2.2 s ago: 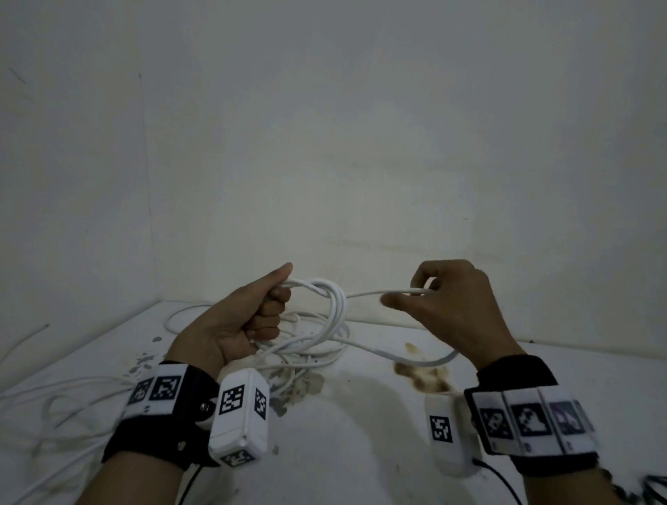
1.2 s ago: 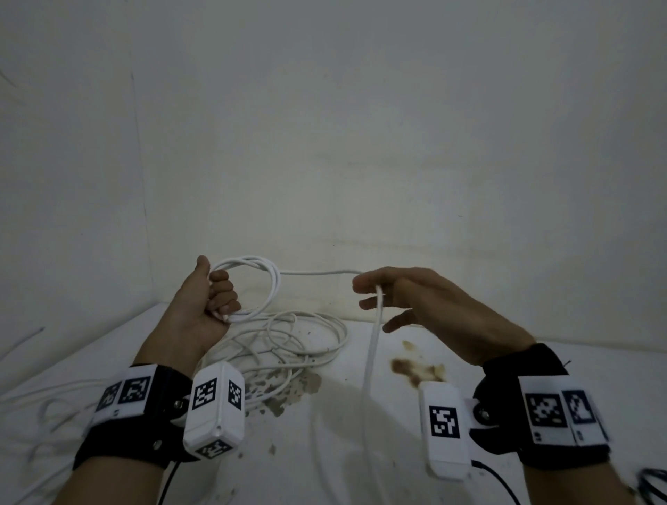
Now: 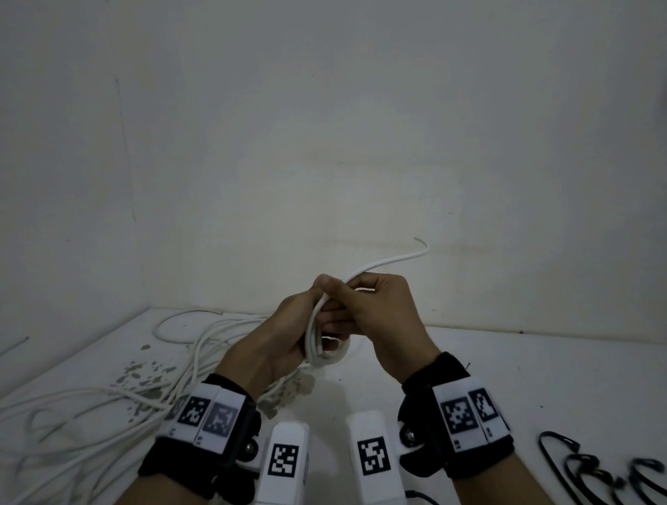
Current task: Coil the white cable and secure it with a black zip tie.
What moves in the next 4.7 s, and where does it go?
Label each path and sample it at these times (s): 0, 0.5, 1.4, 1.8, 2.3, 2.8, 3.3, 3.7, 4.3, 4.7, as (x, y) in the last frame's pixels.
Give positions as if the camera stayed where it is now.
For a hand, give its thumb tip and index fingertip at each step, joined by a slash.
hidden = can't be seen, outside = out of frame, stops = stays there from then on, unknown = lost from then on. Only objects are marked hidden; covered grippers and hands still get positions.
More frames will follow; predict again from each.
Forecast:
white cable: (321, 331) (346, 334) (315, 308) (321, 307) (326, 298) (304, 307) (330, 326) (332, 325) (307, 305) (294, 297)
left hand: (330, 279)/(349, 309) (344, 268)/(344, 313) (282, 259)/(284, 290) (286, 256)/(286, 290) (288, 246)/(284, 280) (273, 253)/(259, 284) (326, 271)/(309, 303) (328, 275)/(310, 303) (270, 266)/(265, 286) (251, 261)/(252, 282)
right hand: (320, 281)/(324, 299) (362, 261)/(369, 284) (376, 269)/(362, 293) (347, 280)/(345, 299) (335, 288)/(322, 272) (361, 287)/(414, 315) (333, 300)/(347, 308) (341, 302)/(359, 310) (376, 311)/(362, 294) (377, 322)/(351, 325)

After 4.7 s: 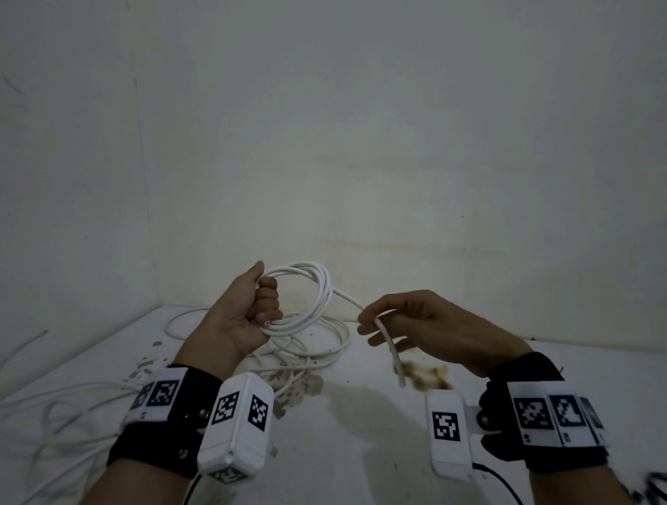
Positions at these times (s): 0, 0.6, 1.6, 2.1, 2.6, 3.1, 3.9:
white cable: (304, 298) (313, 298) (334, 363) (328, 351) (331, 344) (342, 348) (350, 350)
left hand: (263, 262)/(263, 282) (272, 251)/(301, 282) (273, 247)/(339, 309) (271, 257)/(324, 313) (321, 280)/(334, 304) (320, 274)/(349, 320) (338, 296)/(340, 319)
right hand: (387, 325)/(361, 327) (304, 336)/(325, 328) (308, 319)/(303, 293) (304, 373)/(303, 323) (312, 344)/(327, 332) (317, 326)/(333, 299) (344, 294)/(351, 300)

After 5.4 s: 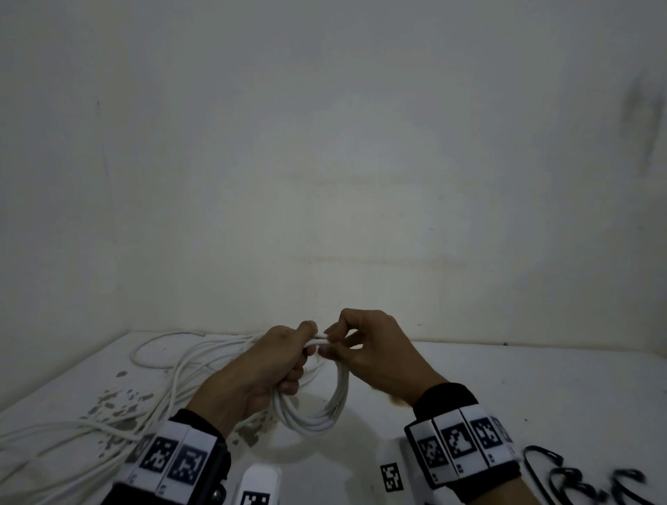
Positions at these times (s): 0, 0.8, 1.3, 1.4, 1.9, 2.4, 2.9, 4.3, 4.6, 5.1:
white cable: (313, 387) (489, 435) (547, 436) (540, 433) (470, 415) (374, 416) (355, 384) (370, 376) (366, 377) (365, 379)
black zip tie: hidden outside (636, 473) outside (503, 345) (376, 350) (358, 316) (383, 313) stops
left hand: (315, 324)/(309, 350) (474, 363)/(490, 398) (527, 362)/(540, 393) (522, 360)/(532, 391) (463, 349)/(474, 381) (359, 344)/(376, 376) (346, 320)/(359, 327) (372, 319)/(392, 324) (372, 322)/(387, 317) (371, 320)/(384, 318)
right hand: (318, 348)/(331, 347) (606, 462)/(655, 485) (632, 469)/(641, 460) (619, 411)/(640, 427) (505, 372)/(510, 372) (384, 362)/(377, 369) (350, 336)/(351, 333) (391, 304)/(381, 290) (396, 308)/(381, 293) (396, 304)/(378, 291)

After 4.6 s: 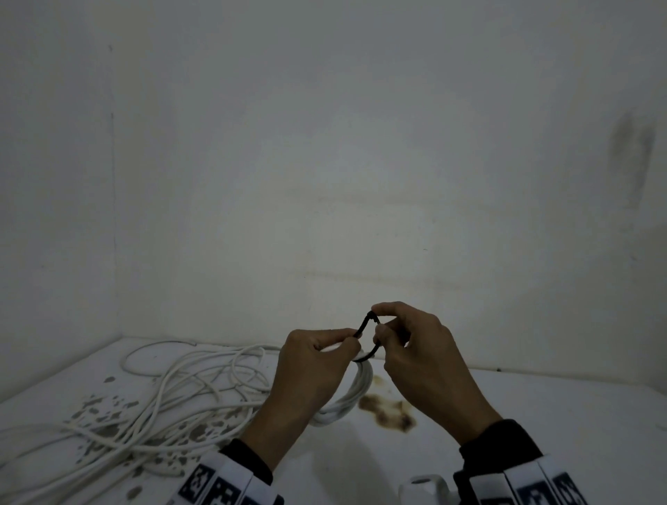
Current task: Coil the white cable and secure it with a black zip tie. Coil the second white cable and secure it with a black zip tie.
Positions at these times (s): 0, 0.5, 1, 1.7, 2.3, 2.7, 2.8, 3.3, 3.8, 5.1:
white cable: (347, 394) (346, 396) (342, 389) (345, 402) (336, 391) (351, 398) (359, 409) (372, 414) (338, 391) (464, 380)
black zip tie: (368, 333) (365, 333) (359, 345) (348, 341) (333, 331) (354, 342) (367, 347) (379, 340) (337, 341) (462, 354)
left hand: (357, 338)/(371, 334) (355, 336)/(367, 334) (353, 336)/(372, 336) (340, 320)/(351, 355) (324, 313)/(332, 357) (335, 322)/(345, 373) (348, 330)/(362, 378) (357, 335)/(360, 382) (326, 325)/(335, 355) (452, 381)/(447, 381)
right hand: (380, 326)/(367, 310) (381, 322)/(364, 308) (365, 331)/(356, 328) (349, 330)/(352, 335) (336, 340)/(336, 347) (361, 320)/(361, 330) (381, 316)/(381, 323) (387, 300)/(388, 310) (362, 382)/(357, 362) (492, 384)/(491, 388)

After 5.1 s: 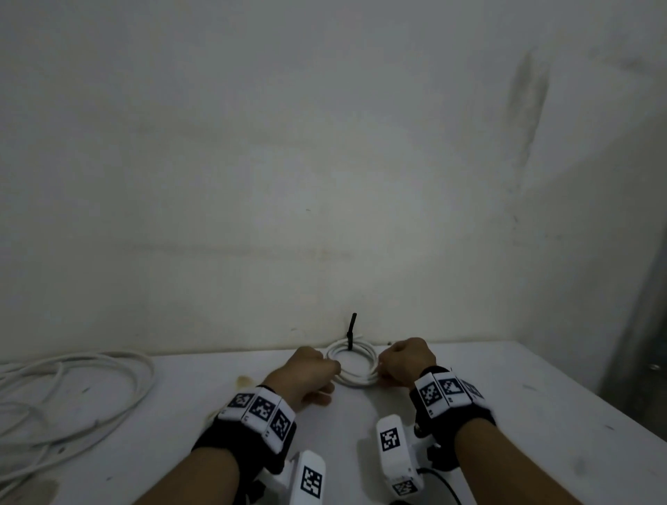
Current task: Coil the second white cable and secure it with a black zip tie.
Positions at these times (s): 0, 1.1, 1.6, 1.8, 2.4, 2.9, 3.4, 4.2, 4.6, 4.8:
left hand: (336, 371)/(331, 372) outside unknown
right hand: (383, 362)/(381, 365) outside/(28, 464) outside outside outside (45, 133)/(92, 162) outside (97, 224)/(174, 148) outside (118, 206)/(103, 238)

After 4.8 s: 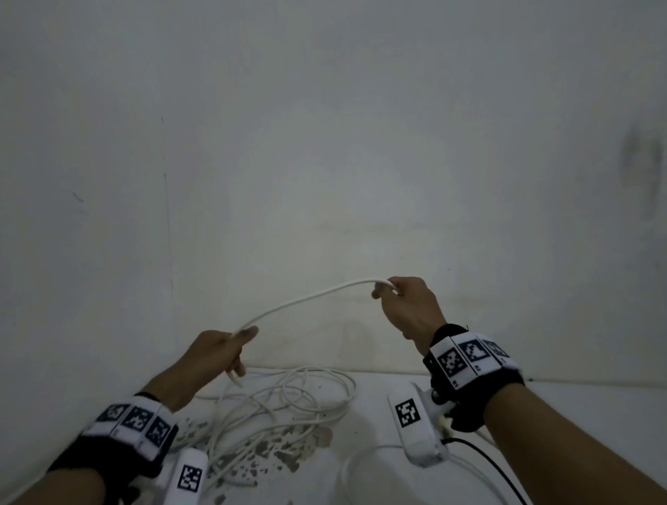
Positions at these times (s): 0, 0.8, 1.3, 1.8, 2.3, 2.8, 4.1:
white cable: (313, 296) (334, 379) (377, 379) (378, 365) (366, 364) (371, 369) (367, 385)
left hand: (264, 333)/(238, 364) (303, 326)/(317, 322) (355, 355)/(357, 386) (342, 333)/(335, 368) (318, 328)/(324, 363) (325, 321)/(328, 360) (335, 331)/(334, 353)
right hand: (381, 283)/(373, 297) (336, 405)/(354, 416) (350, 368)/(395, 362) (394, 327)/(404, 347) (392, 344)/(374, 357) (361, 372)/(366, 368) (387, 349)/(409, 355)

